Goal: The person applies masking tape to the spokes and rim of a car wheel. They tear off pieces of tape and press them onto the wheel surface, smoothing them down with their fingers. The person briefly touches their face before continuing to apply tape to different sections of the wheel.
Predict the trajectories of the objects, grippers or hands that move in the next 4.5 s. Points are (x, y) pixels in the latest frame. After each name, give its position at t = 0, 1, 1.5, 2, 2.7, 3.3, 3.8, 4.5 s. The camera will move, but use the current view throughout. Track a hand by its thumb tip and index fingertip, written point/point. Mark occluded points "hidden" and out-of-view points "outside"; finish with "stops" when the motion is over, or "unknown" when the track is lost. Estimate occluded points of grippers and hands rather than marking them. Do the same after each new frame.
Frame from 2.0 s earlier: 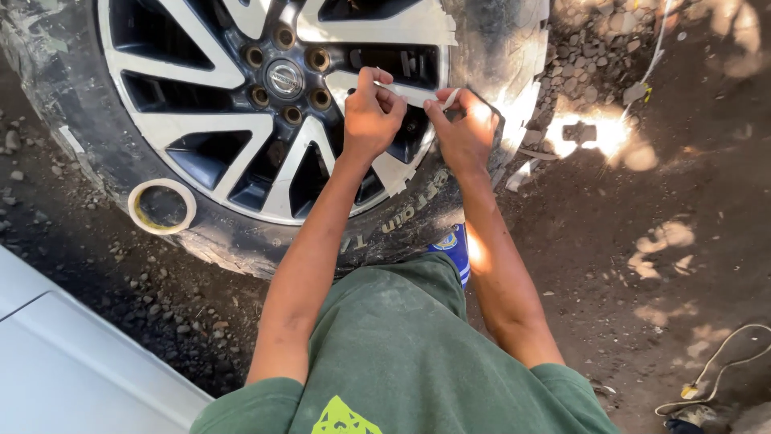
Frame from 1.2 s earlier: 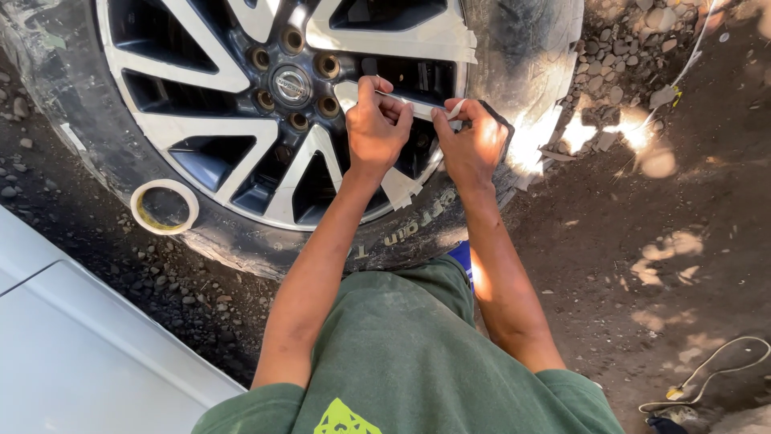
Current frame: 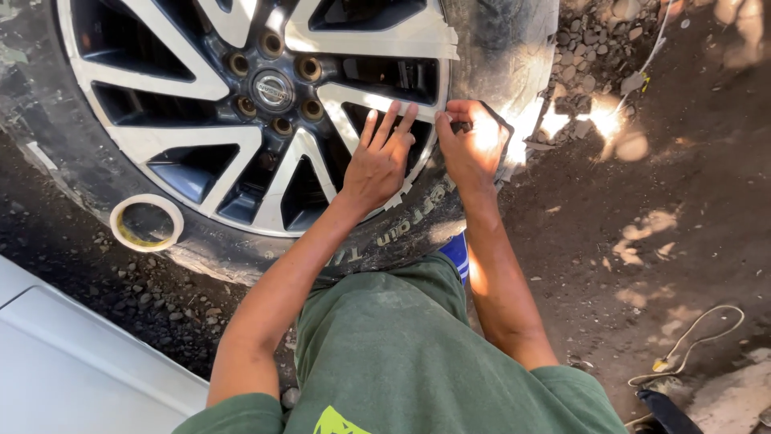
long strip of masking tape: (416, 111) (388, 113) (382, 115) stops
small metal cutter blade: hidden hidden hidden (416, 157) (414, 155) (421, 156) (405, 138) (420, 95)
left hand: (407, 149)/(407, 141) (414, 158)/(422, 133) (404, 153)/(409, 125) (413, 161)/(409, 133) (403, 162)/(403, 136) (407, 161)/(405, 137) (399, 147)/(387, 122) (390, 121)/(368, 98)
right hand: (441, 110)/(451, 103) (420, 118)/(419, 109) (441, 143)/(450, 116) (423, 180)/(424, 146) (428, 175)/(428, 136) (431, 151)/(427, 144) (408, 156)/(430, 121) (410, 101)/(409, 77)

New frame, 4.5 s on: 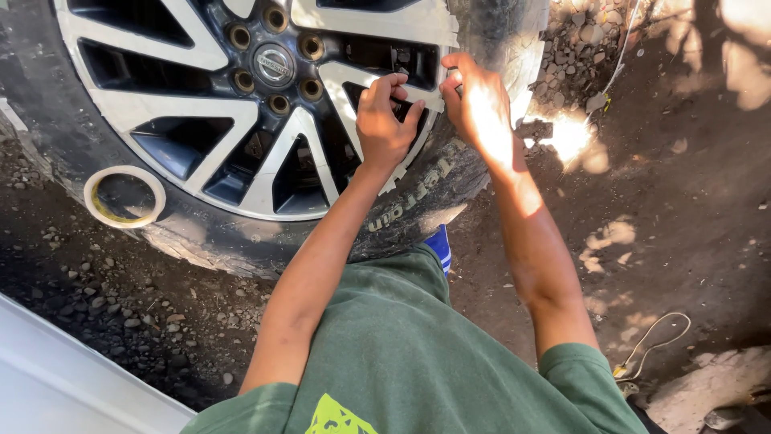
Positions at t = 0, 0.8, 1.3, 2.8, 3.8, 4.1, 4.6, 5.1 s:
left hand: (421, 103)/(403, 77) (426, 101)/(403, 72) (428, 92)/(402, 71) (417, 160)/(410, 140) (399, 186)/(387, 164) (394, 175)/(372, 178) (390, 175)/(369, 177) (398, 187)/(372, 181)
right hand: (443, 85)/(446, 59) (441, 87)/(448, 57) (442, 86)/(447, 52) (430, 182)/(443, 135) (431, 167)/(447, 128) (425, 169)/(427, 146) (391, 171)/(405, 166) (383, 169)/(398, 159)

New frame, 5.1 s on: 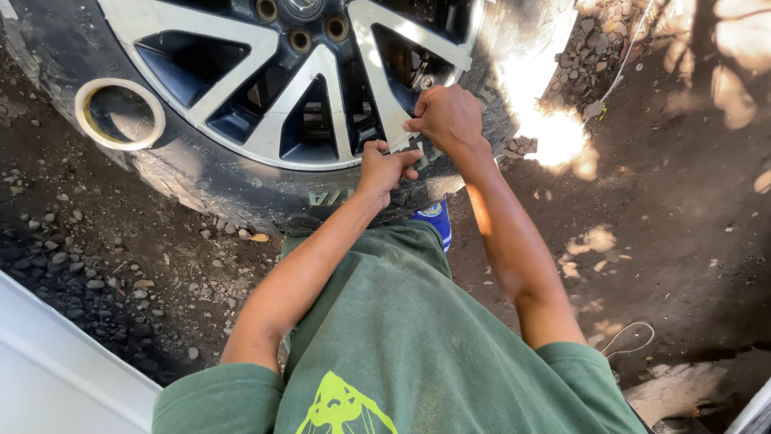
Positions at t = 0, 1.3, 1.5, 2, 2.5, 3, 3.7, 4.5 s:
small metal cutter blade: hidden hidden hidden hidden hidden hidden (493, 129) (524, 21)
left hand: (416, 151)/(388, 144) (397, 143)/(380, 137) (398, 142)/(381, 137) (393, 156)/(379, 148) (386, 139)/(380, 126) (396, 139)/(414, 108) (436, 127)/(421, 126) outside/(496, 6)
right hand: (404, 127)/(421, 119) (408, 125)/(431, 123) (406, 127)/(432, 123) (411, 126)/(433, 120) (415, 133)/(422, 123) (416, 144)/(422, 123) (491, 144)/(493, 124) (527, 41)/(534, 26)

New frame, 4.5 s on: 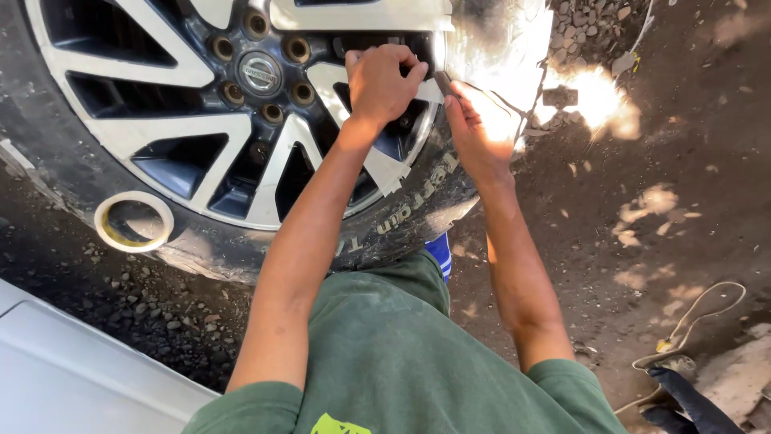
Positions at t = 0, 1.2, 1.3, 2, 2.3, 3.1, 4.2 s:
right hand: (449, 100)/(454, 84) (449, 90)/(449, 79) (450, 92)/(449, 79) (448, 99)/(451, 92) (440, 106)/(439, 102) (436, 104)/(435, 100) (450, 96)/(454, 83)

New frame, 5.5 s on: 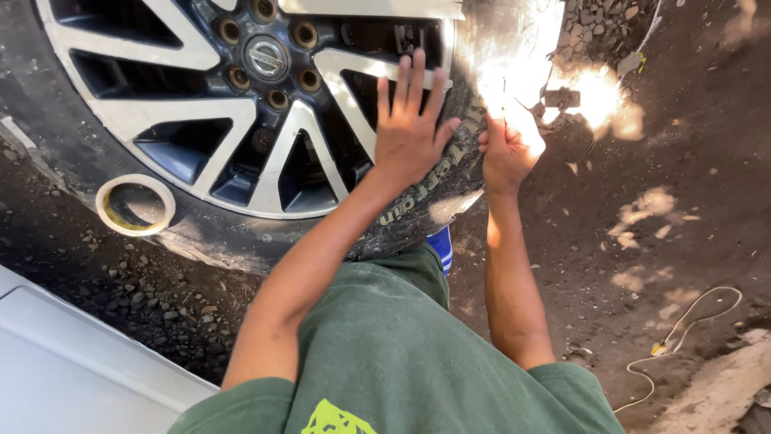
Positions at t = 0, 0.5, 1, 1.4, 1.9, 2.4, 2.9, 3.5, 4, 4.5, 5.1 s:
roll of masking tape: (135, 205) (135, 205) (135, 205) (135, 205) (135, 205) (135, 205) (135, 205) (45, 168) (183, 205) (188, 225) (170, 243)
small metal cutter blade: (502, 90) (484, 101) (445, 113) (430, 216) (385, 253) (320, 242) (287, 222) hidden hidden hidden hidden
left hand: (457, 115)/(441, 67) (477, 155)/(459, 102) (398, 213)/(387, 170) (385, 244)/(388, 234) (325, 273)/(325, 265) (272, 289)/(270, 278) (108, 250)/(55, 240) (34, 237)/outside outside outside (100, 304)/(88, 283)
right hand: (492, 116)/(496, 106) (490, 105)/(496, 123) (450, 132)/(448, 125) (433, 227)/(433, 223) (389, 262)/(392, 237) (334, 252)/(331, 233) (302, 228)/(301, 214) (175, 249)/(170, 226) (113, 271)/(134, 241) (130, 280)/(145, 249) (140, 278)/(134, 252)

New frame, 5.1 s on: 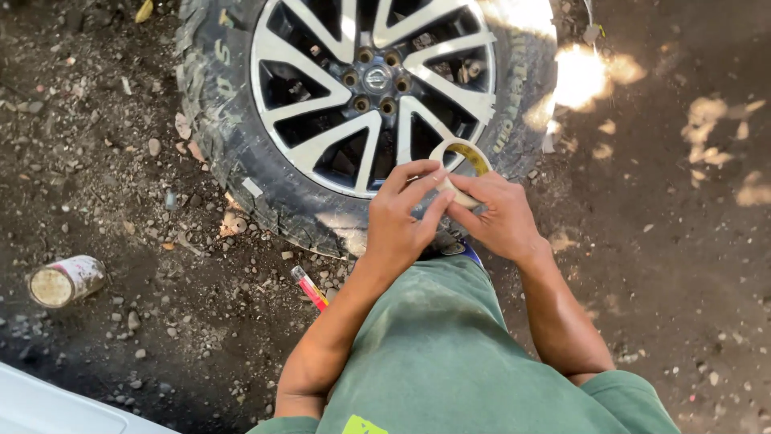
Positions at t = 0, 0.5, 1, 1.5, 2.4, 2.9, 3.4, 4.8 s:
roll of masking tape: (460, 172) (545, 121) (561, 82) (564, 84) (422, 163) (429, 131) stops
short piece of masking tape: hidden hidden (521, 109) (486, 100) (499, 120) (517, 74) (533, 35) hidden
left hand: (449, 198)/(447, 172) (502, 128)/(497, 129) (513, 109)/(509, 115) (488, 101)/(492, 107) (474, 105)/(488, 123) (487, 64)/(503, 89) (515, 40)/(518, 22) (521, 42)/(522, 34)
right hand: (448, 205)/(447, 175) (526, 137)/(517, 133) (538, 106)/(532, 108) (549, 108)/(542, 112) (437, 204)/(431, 190) (536, 71)/(539, 54) (540, 45)/(543, 42) (536, 32)/(542, 31)

